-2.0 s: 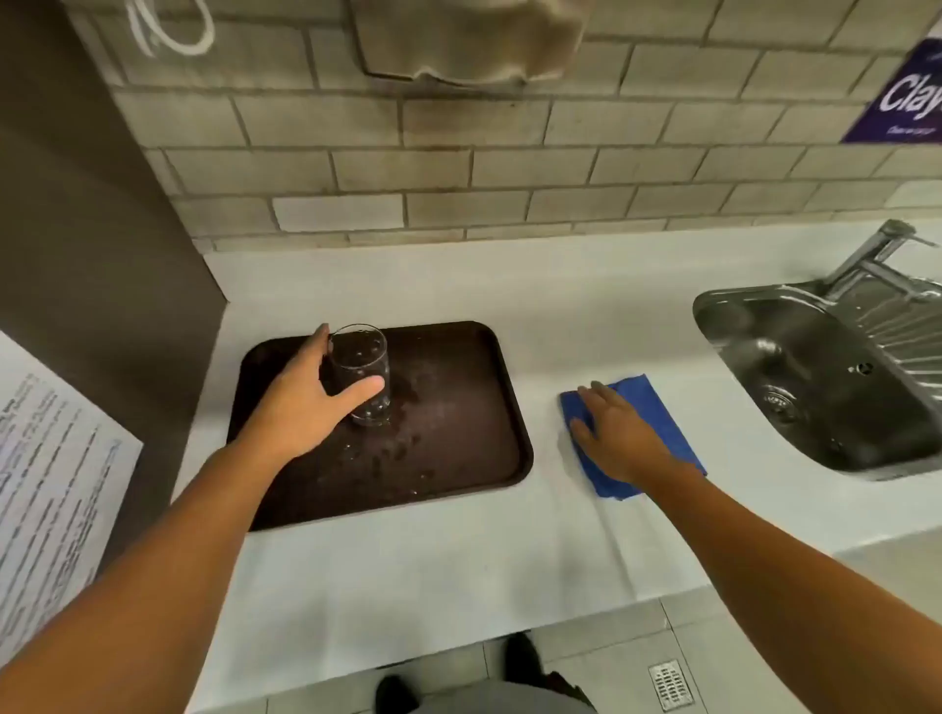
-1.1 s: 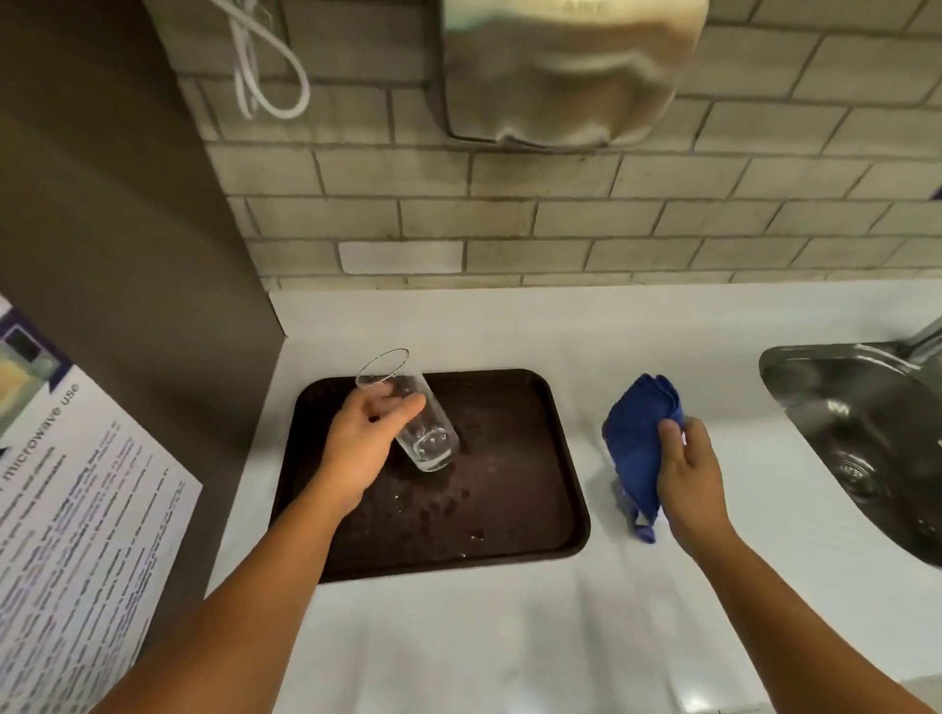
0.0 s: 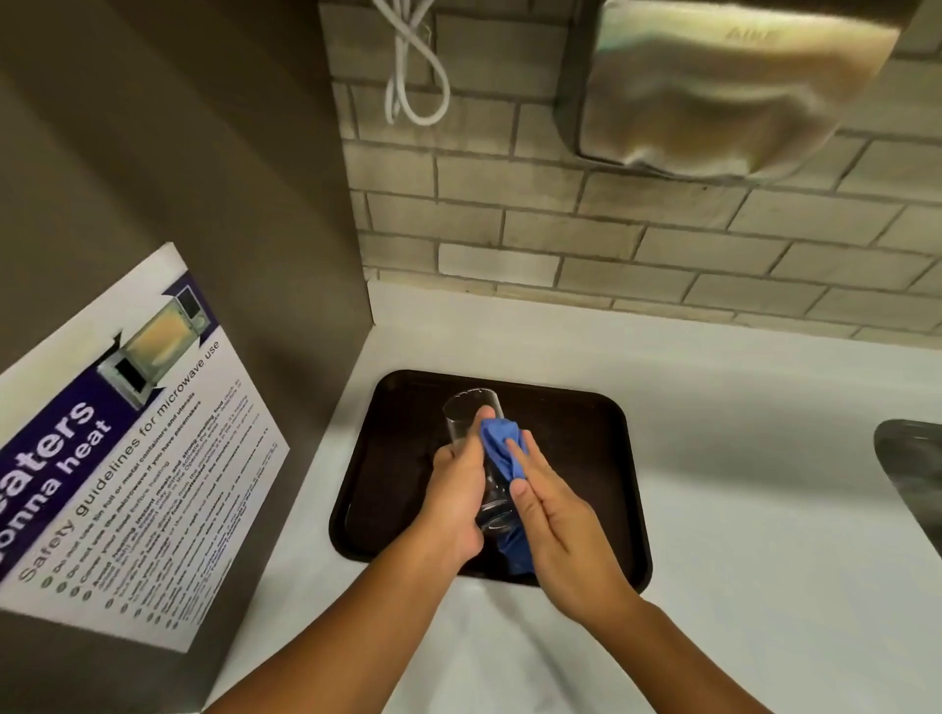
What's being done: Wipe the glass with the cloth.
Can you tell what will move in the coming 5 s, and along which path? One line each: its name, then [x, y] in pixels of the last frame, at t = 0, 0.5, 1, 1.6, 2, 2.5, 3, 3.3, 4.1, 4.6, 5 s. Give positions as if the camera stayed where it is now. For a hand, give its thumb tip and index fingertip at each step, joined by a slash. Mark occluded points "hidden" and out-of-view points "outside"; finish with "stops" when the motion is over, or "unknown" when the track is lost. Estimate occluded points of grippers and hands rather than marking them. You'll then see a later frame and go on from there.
clear drinking glass: [483, 459] [503, 442] [496, 442] [512, 442] [511, 438] [508, 441] [529, 456] [526, 454] [530, 446] [509, 408] [524, 404]
blue cloth: [509, 486] [536, 473] [528, 467] [546, 460] [551, 476] [527, 445] [542, 397] [544, 413] [555, 436] [552, 465] [546, 502]
left hand: [490, 409]/[494, 438] [520, 393]/[492, 419] [510, 393]/[490, 418] [534, 391]/[516, 417] [495, 393]/[523, 421] [488, 399]/[538, 427] [515, 395]/[515, 398] [520, 399]/[517, 404] [528, 392]/[532, 395] [525, 379]/[506, 376] [523, 385]/[512, 365]
right hand: [511, 482]/[503, 437] [540, 455]/[528, 420] [536, 459]/[528, 420] [555, 438]/[537, 404] [562, 449]/[533, 425] [542, 468]/[526, 422] [558, 425]/[545, 374] [560, 434]/[547, 377] [562, 412]/[556, 365] [552, 447]/[533, 411] [577, 441]/[538, 431]

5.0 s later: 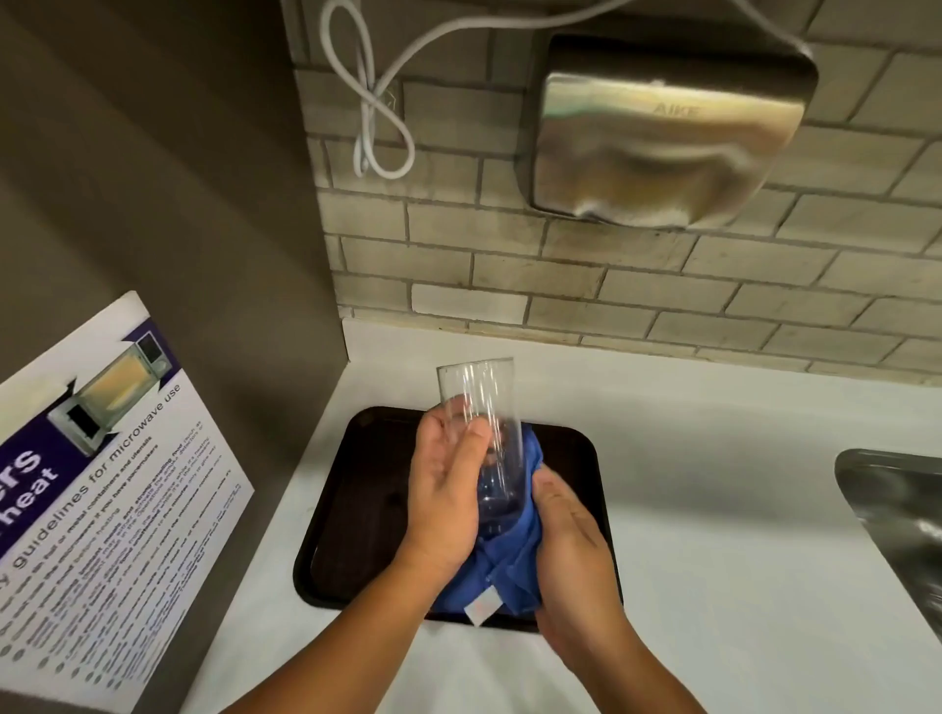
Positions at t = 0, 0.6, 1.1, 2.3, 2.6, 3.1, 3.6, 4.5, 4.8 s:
clear drinking glass: [484, 443] [492, 446] [493, 472] [489, 478] [489, 479] [488, 473] [490, 484] [483, 475] [489, 473]
blue cloth: [506, 542] [507, 552] [524, 479] [520, 464] [514, 473] [499, 475] [501, 482] [516, 507] [515, 494]
left hand: [481, 424]/[474, 404] [500, 440]/[470, 407] [493, 439]/[507, 441] [484, 441]/[501, 447] [471, 447]/[513, 453] [460, 442]/[510, 458] [468, 453]/[500, 464] [456, 439]/[487, 453] [463, 437]/[490, 450]
right hand: [539, 479]/[500, 469] [535, 480]/[490, 481] [531, 460]/[521, 413] [529, 469]/[521, 414] [528, 473]/[515, 422] [514, 527]/[489, 466] [504, 505]/[490, 449] [529, 494]/[512, 452] [533, 485]/[523, 439]

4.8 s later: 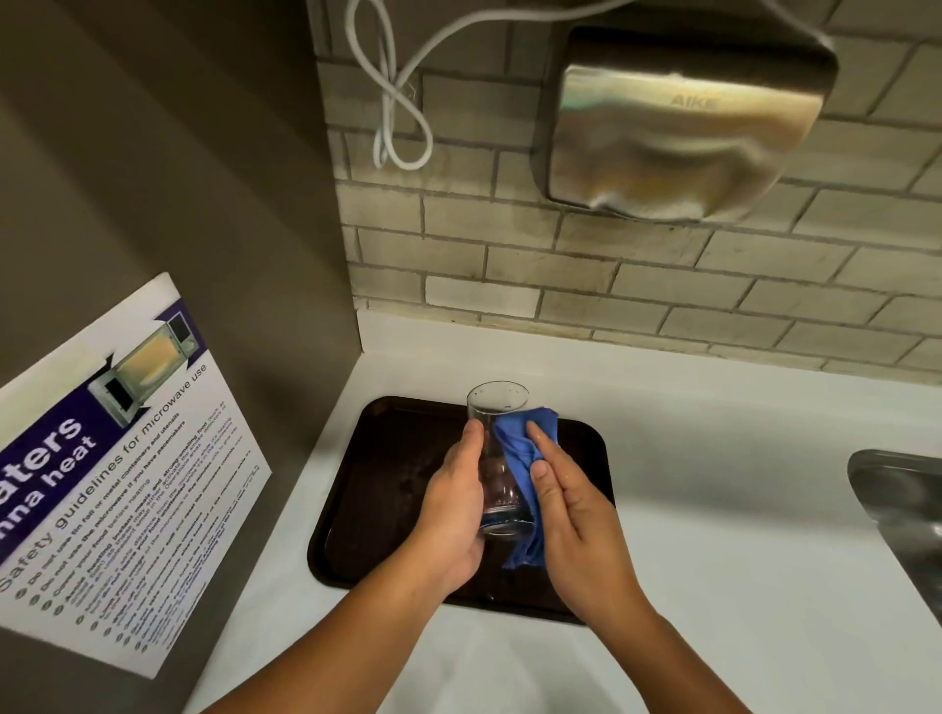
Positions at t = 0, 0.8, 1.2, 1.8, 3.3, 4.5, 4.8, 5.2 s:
clear drinking glass: [500, 459] [514, 471] [507, 469] [511, 471] [492, 451] [513, 487] [510, 491] [518, 476]
blue cloth: [525, 478] [549, 500] [547, 491] [547, 494] [536, 496] [532, 473] [531, 494] [543, 494]
left hand: [475, 423]/[501, 437] [502, 425]/[498, 428] [535, 436]/[489, 434] [539, 443]/[488, 434] [506, 415]/[514, 432] [490, 453]/[532, 463] [522, 450]/[530, 465] [528, 443]/[530, 456]
right hand: [544, 469]/[534, 425] [559, 458]/[529, 444] [552, 447]/[526, 427] [554, 452]/[528, 434] [544, 464]/[525, 440] [549, 465]/[536, 422] [537, 482]/[533, 433] [550, 463]/[559, 422]

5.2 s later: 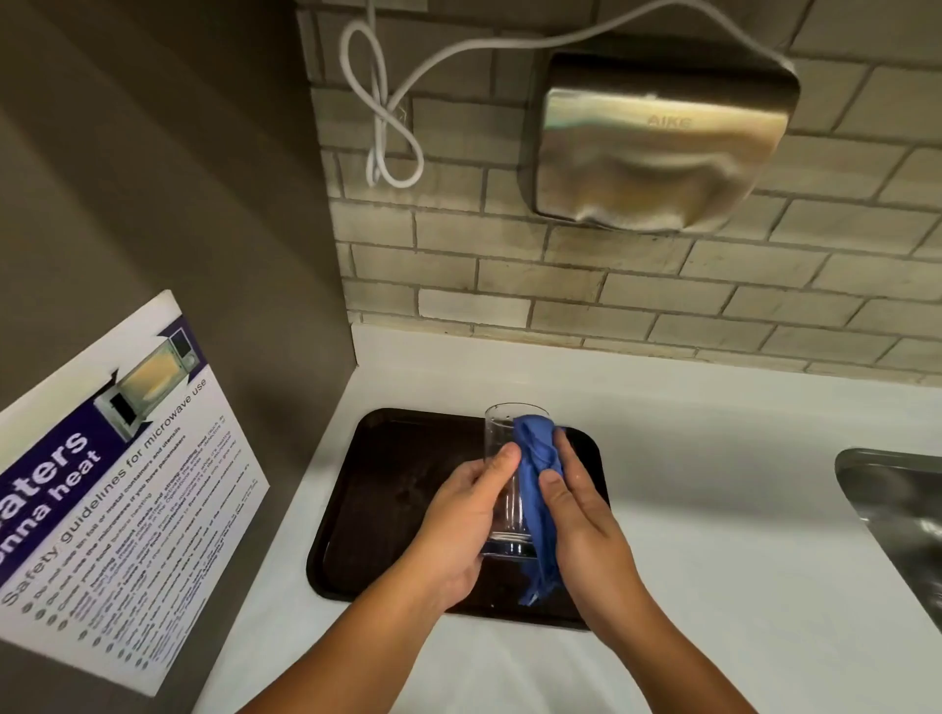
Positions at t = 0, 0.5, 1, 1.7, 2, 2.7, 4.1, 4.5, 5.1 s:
clear drinking glass: [514, 481] [518, 479] [507, 474] [515, 490] [522, 490] [531, 462] [485, 456] [497, 470] [481, 446]
blue cloth: [539, 498] [555, 494] [535, 484] [548, 487] [564, 487] [576, 464] [507, 472] [525, 471] [506, 535]
left hand: [523, 448]/[525, 461] [514, 447]/[522, 457] [508, 438]/[513, 447] [507, 447]/[515, 457] [559, 505]/[528, 415] [542, 512]/[527, 405] [464, 426]/[521, 431] [482, 431]/[506, 426] [454, 417]/[483, 433]
right hand: [545, 467]/[552, 427] [558, 458]/[532, 439] [541, 459]/[536, 413] [551, 459]/[554, 416] [580, 453]/[551, 423] [603, 432]/[551, 419] [539, 518]/[492, 459] [545, 515]/[507, 449] [536, 476]/[516, 434]

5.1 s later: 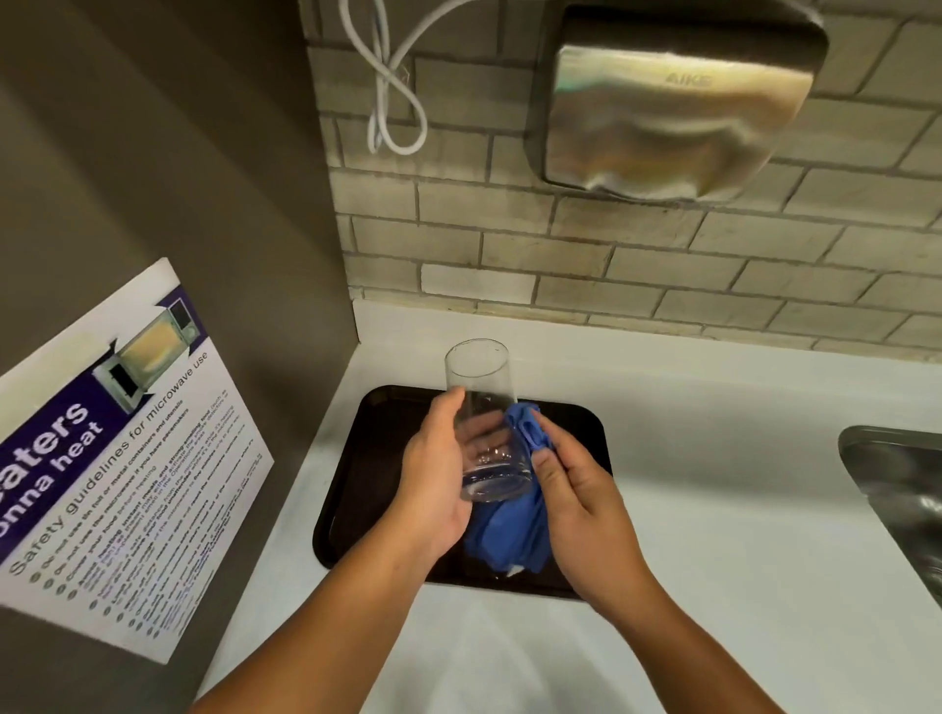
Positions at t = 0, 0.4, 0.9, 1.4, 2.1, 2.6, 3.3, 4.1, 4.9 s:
clear drinking glass: [487, 421] [450, 441] [468, 463] [479, 442] [503, 452] [502, 447] [491, 451] [510, 441] [486, 421]
blue cloth: [514, 508] [495, 439] [498, 452] [519, 477] [526, 460] [531, 453] [527, 490] [536, 496] [545, 532]
left hand: [460, 392]/[489, 408] [448, 402]/[503, 431] [463, 418]/[517, 428] [484, 401]/[515, 422] [506, 418]/[519, 422] [517, 412]/[513, 411] [487, 411]/[487, 422] [529, 446]/[506, 404] [506, 436]/[468, 397]
right hand: [544, 450]/[524, 407] [490, 519]/[455, 454] [516, 484]/[499, 419] [523, 433]/[507, 405] [533, 439]/[528, 389] [539, 421]/[530, 379] [537, 459]/[529, 416] [559, 428]/[514, 427] [572, 468]/[539, 488]

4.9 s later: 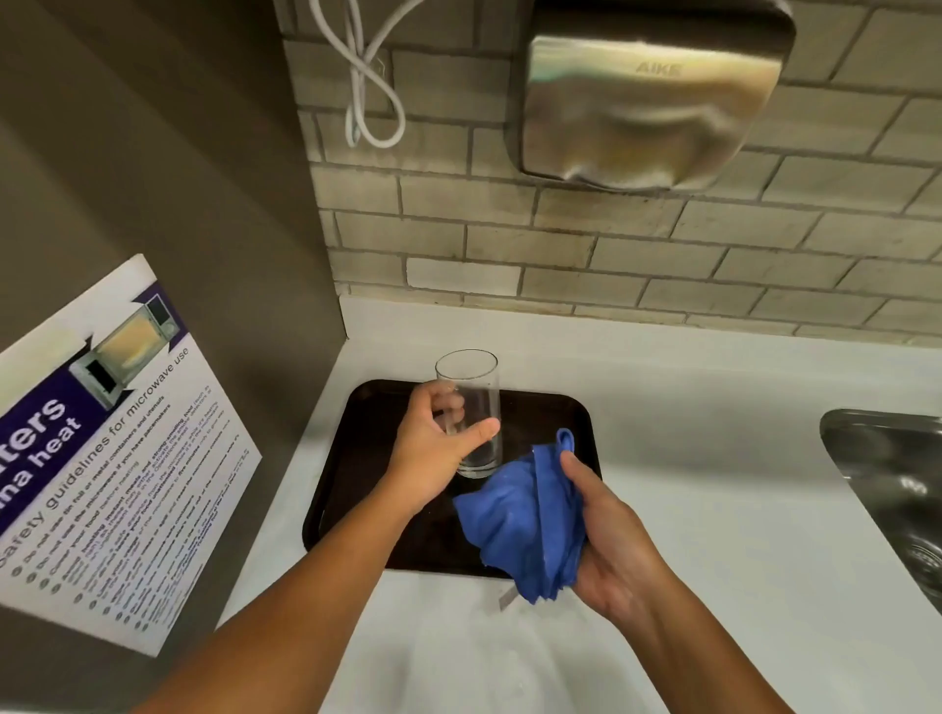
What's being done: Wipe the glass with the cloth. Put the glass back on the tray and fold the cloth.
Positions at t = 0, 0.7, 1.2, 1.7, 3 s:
clear drinking glass: [471, 412] [465, 436] stops
blue cloth: [528, 518] [560, 537] [554, 526] [567, 523] [704, 555]
left hand: [491, 426]/[453, 389] [483, 478]/[418, 433] [520, 473]/[542, 482] [558, 472]/[556, 476] [699, 573]/[685, 512]
right hand: [554, 455]/[523, 476] [562, 503]/[554, 493] [566, 502]/[554, 481] [609, 508]/[606, 490] [720, 567]/[726, 528]

